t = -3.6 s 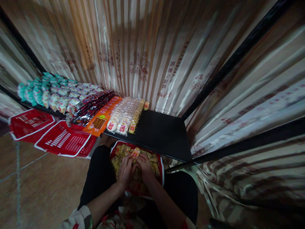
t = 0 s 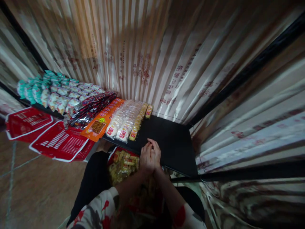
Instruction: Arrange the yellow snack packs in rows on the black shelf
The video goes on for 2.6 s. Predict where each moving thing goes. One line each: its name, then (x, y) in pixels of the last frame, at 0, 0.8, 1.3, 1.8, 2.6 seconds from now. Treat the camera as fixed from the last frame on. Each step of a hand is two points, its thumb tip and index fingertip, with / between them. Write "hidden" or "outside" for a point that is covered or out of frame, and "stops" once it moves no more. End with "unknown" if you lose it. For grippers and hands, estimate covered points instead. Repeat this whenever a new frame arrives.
yellow snack pack: hidden hidden hidden (140, 180) (142, 153)
left hand: (151, 151)/(153, 144) (118, 182)/(118, 168) (122, 183)/(124, 174) (135, 186)/(141, 180) (135, 165)/(140, 160)
right hand: (151, 147)/(147, 140) (130, 193)/(128, 182) (133, 196)/(133, 187) (147, 174)/(144, 174) (142, 158)/(142, 153)

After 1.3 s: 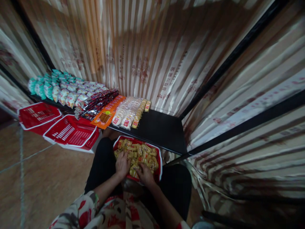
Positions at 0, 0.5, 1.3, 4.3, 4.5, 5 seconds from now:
yellow snack pack: hidden (143, 155) (144, 134) (147, 109) stops
left hand: (128, 159)/(129, 154) (139, 159)/(143, 155) (138, 144)/(142, 140) (150, 118)/(151, 116) (150, 128)/(151, 125) (133, 153)/(135, 150)
right hand: (137, 170)/(136, 164) (148, 151)/(145, 152) (144, 137)/(143, 135) (150, 119)/(150, 115) (150, 127)/(149, 122) (137, 153)/(132, 148)

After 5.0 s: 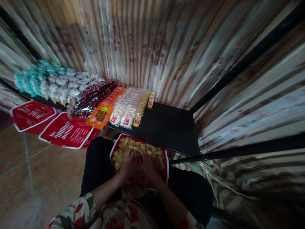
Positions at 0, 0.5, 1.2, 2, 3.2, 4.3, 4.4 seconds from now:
yellow snack pack: hidden (134, 151) (141, 146) (157, 132) (152, 106) (150, 104) (150, 104)
left hand: (135, 156)/(138, 153) (130, 151)/(131, 147) (135, 147)/(138, 148) (152, 139)/(156, 133) (154, 112)/(153, 109) (153, 111)/(152, 107) (153, 111)/(152, 107)
right hand: (140, 157)/(135, 150) (140, 150)/(138, 146) (143, 151)/(143, 143) (156, 136)/(156, 135) (154, 111)/(155, 106) stops

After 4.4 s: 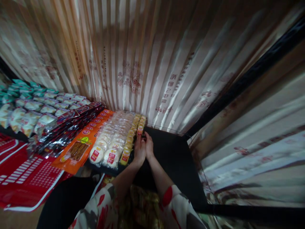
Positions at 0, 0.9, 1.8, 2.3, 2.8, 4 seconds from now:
yellow snack pack: hidden hidden hidden (135, 217) (145, 178) (139, 135)
left hand: (142, 141)/(141, 135) (128, 221)/(135, 212) outside (127, 211)/(134, 205) (142, 182)/(144, 169) (142, 147)/(140, 140)
right hand: (144, 140)/(144, 132) (140, 195)/(136, 188) outside (137, 226)/(135, 218) (145, 184)/(144, 177) (141, 139)/(142, 135)

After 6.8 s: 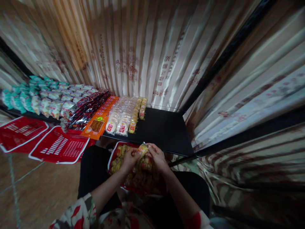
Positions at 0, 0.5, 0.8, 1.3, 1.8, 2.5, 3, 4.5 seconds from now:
yellow snack pack: (143, 150) (144, 135) (145, 125) (142, 116) (141, 118) (141, 118) (141, 118) hidden
left hand: (141, 152)/(140, 152) (141, 138)/(141, 135) (144, 134)/(142, 128) (145, 124)/(143, 120) (144, 124)/(143, 120) (144, 168)/(148, 164) (144, 166)/(146, 168) (144, 131)/(143, 125)
right hand: (149, 146)/(146, 145) (145, 138)/(145, 135) (146, 127)/(146, 124) (144, 120)/(144, 116) (144, 122)/(144, 117) (151, 168)/(148, 161) (152, 169)/(147, 166) (144, 123)/(144, 119)

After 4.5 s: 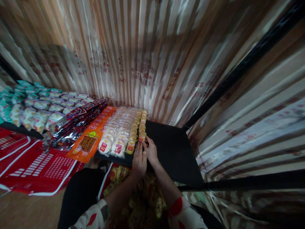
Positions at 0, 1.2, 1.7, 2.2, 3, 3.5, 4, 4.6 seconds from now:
yellow snack pack: hidden hidden hidden (131, 191) (140, 168) (142, 152) (140, 143) (138, 142)
left hand: (144, 152)/(142, 144) (144, 157)/(146, 149) (124, 193)/(127, 188) (126, 194)/(132, 185) (142, 175)/(139, 170) (140, 158)/(140, 152) (141, 158)/(141, 149) (142, 156)/(141, 147)
right hand: (143, 141)/(143, 136) (146, 149)/(146, 143) (132, 191)/(129, 188) (137, 190)/(132, 191) (144, 178)/(143, 170) (143, 162)/(142, 155) (142, 149)/(140, 145) (142, 146)/(142, 138)

